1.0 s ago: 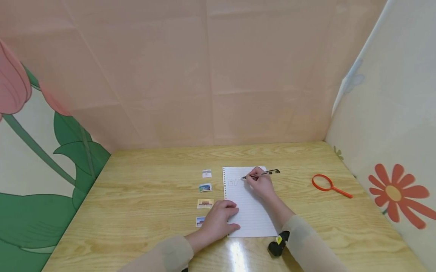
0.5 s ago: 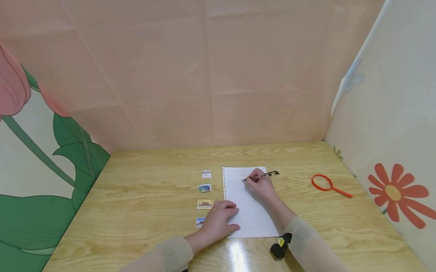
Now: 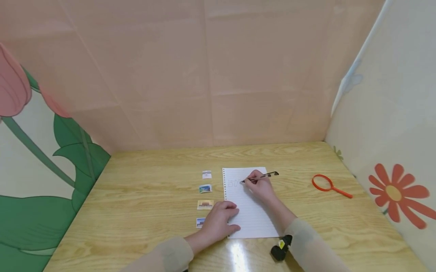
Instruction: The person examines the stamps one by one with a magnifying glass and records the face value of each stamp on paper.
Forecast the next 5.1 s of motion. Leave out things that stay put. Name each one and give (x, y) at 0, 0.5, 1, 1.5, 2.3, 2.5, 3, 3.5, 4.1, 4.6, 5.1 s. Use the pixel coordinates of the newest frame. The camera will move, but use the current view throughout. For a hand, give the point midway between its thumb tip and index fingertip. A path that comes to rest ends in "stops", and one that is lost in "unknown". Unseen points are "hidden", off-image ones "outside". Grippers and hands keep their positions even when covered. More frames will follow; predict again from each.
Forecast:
black ballpoint pen: (260, 177) (261, 178) (262, 179) (260, 177) (263, 179) (265, 179) (265, 191) (268, 190) (275, 190) (289, 189) (298, 191)
right hand: (255, 181) (258, 181) (257, 183) (256, 181) (257, 181) (257, 179) (261, 181) (266, 180) (274, 177) (291, 175) (300, 176)

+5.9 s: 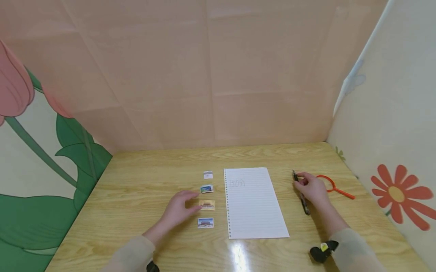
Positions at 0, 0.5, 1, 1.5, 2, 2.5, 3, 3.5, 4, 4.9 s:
red magnifying glass: (332, 187) (332, 187) (332, 187) (332, 187) (332, 187) (332, 187) (332, 188) (332, 188) (332, 188) (311, 181)
right hand: (304, 179) (305, 180) (309, 178) (326, 180) (341, 183) (344, 189) (347, 192) (348, 192) (349, 193) (328, 184)

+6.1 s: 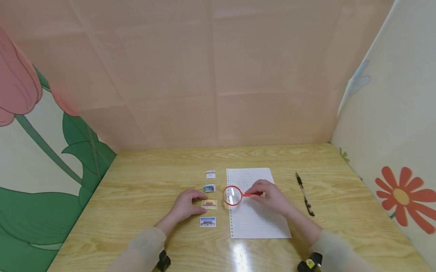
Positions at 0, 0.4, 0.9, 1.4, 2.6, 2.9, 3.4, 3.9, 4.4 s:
red magnifying glass: (240, 196) (225, 199) (220, 201) (220, 202) (220, 203) (219, 203) (249, 189) (299, 180) (322, 181)
right hand: (257, 196) (241, 199) (235, 201) (236, 202) (235, 203) (235, 203) (265, 192) (315, 184) (337, 186)

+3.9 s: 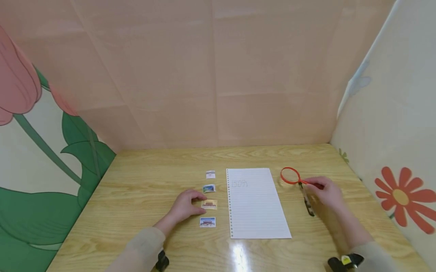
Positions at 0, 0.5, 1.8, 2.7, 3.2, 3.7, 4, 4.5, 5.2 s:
black ballpoint pen: (305, 194) (305, 194) (305, 194) (305, 194) (304, 194) (306, 195) (306, 196) (305, 194) (301, 186)
red magnifying glass: (298, 180) (322, 181) (332, 186) stops
right hand: (315, 184) (336, 186) (347, 186) (308, 183) (307, 183) (306, 183) (308, 184) (308, 179) (300, 176)

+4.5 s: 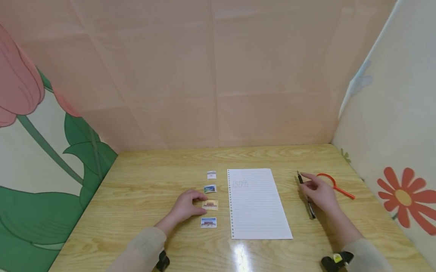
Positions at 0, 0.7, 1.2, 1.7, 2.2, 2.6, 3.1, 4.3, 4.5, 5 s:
black ballpoint pen: (306, 195) (302, 187) (300, 180) (284, 179) (277, 179) stops
left hand: (216, 206) (216, 205) (236, 206) (262, 214) (264, 218) stops
right hand: (309, 180) (301, 176) (291, 175) (274, 177) (268, 178) (270, 178) (272, 179) (271, 183) stops

